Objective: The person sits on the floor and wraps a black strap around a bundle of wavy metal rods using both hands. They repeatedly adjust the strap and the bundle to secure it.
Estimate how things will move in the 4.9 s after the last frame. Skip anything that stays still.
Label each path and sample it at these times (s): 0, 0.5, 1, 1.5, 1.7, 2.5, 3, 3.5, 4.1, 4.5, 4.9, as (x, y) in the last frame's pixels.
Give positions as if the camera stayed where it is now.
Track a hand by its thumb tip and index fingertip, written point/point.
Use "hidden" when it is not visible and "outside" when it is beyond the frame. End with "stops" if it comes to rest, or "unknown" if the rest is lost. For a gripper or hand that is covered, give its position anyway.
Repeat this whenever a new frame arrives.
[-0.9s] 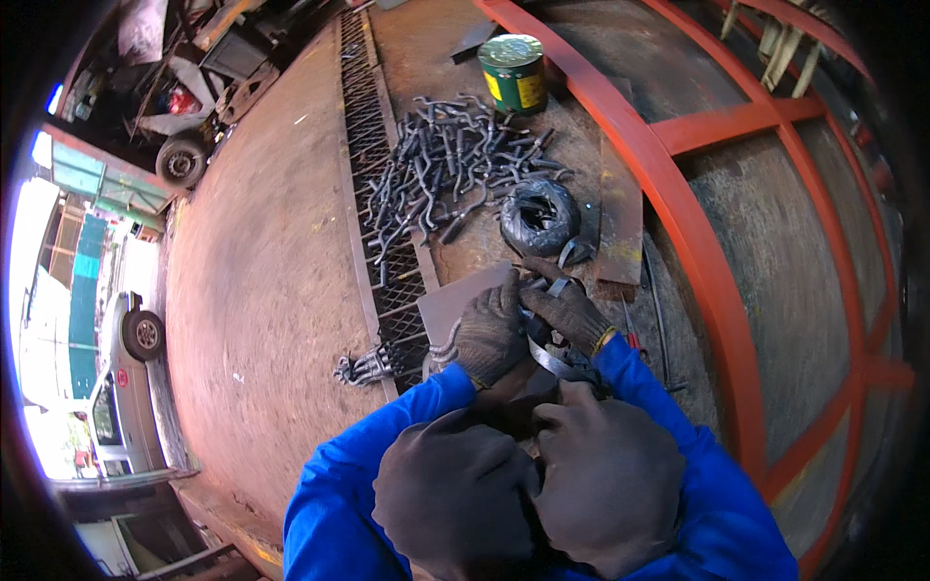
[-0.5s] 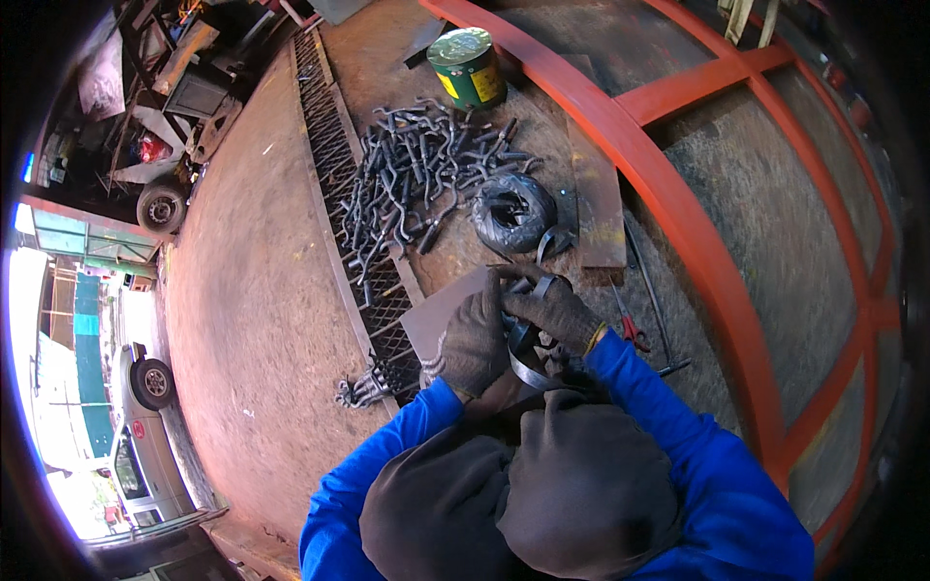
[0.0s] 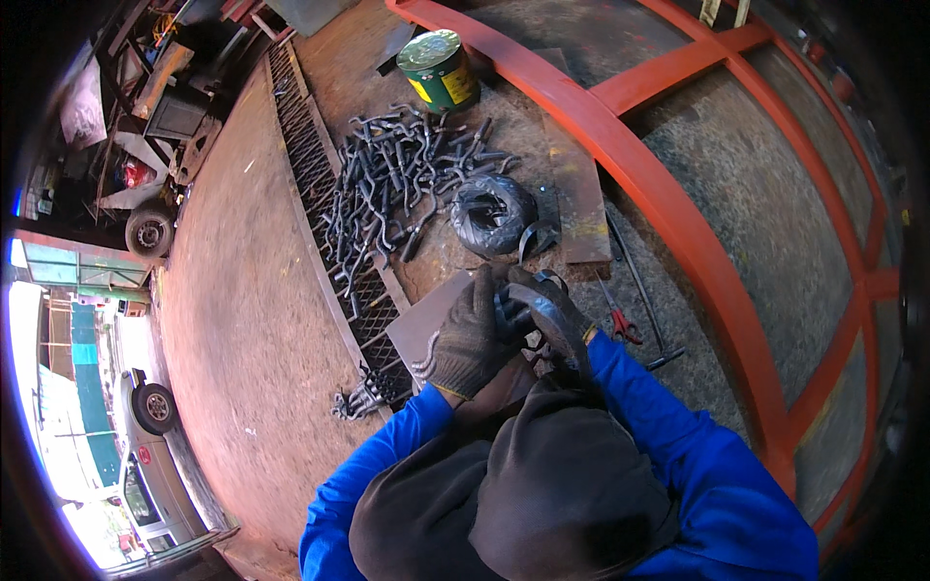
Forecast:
bundle of wavy metal rods: (504, 305) (498, 307) (505, 309) (495, 305) (488, 304) (494, 321) (493, 319) (491, 317) (488, 315) (494, 313) (503, 311)
long black strap: (546, 311) (519, 321) (551, 326) (605, 423) (617, 307) (595, 287) (612, 294) (610, 302) (585, 315) (508, 354) (527, 345)
left hand: (524, 334)/(491, 268) (523, 338)/(480, 265) (523, 323)/(497, 280) (509, 316)/(491, 294) (499, 317)/(484, 293) (505, 342)/(484, 290) (508, 340)/(474, 289) (506, 342)/(471, 288) (509, 337)/(475, 289) (512, 335)/(477, 286) (528, 322)/(501, 292)
right hand: (513, 291)/(495, 267) (502, 286)/(489, 267) (565, 299)/(553, 280) (635, 419)/(629, 398) (639, 332)/(638, 318) (509, 261)/(506, 223) (511, 303)/(490, 293) (506, 306)/(480, 292) (530, 361)/(516, 351) (533, 351)/(538, 351) (537, 350)/(540, 348)

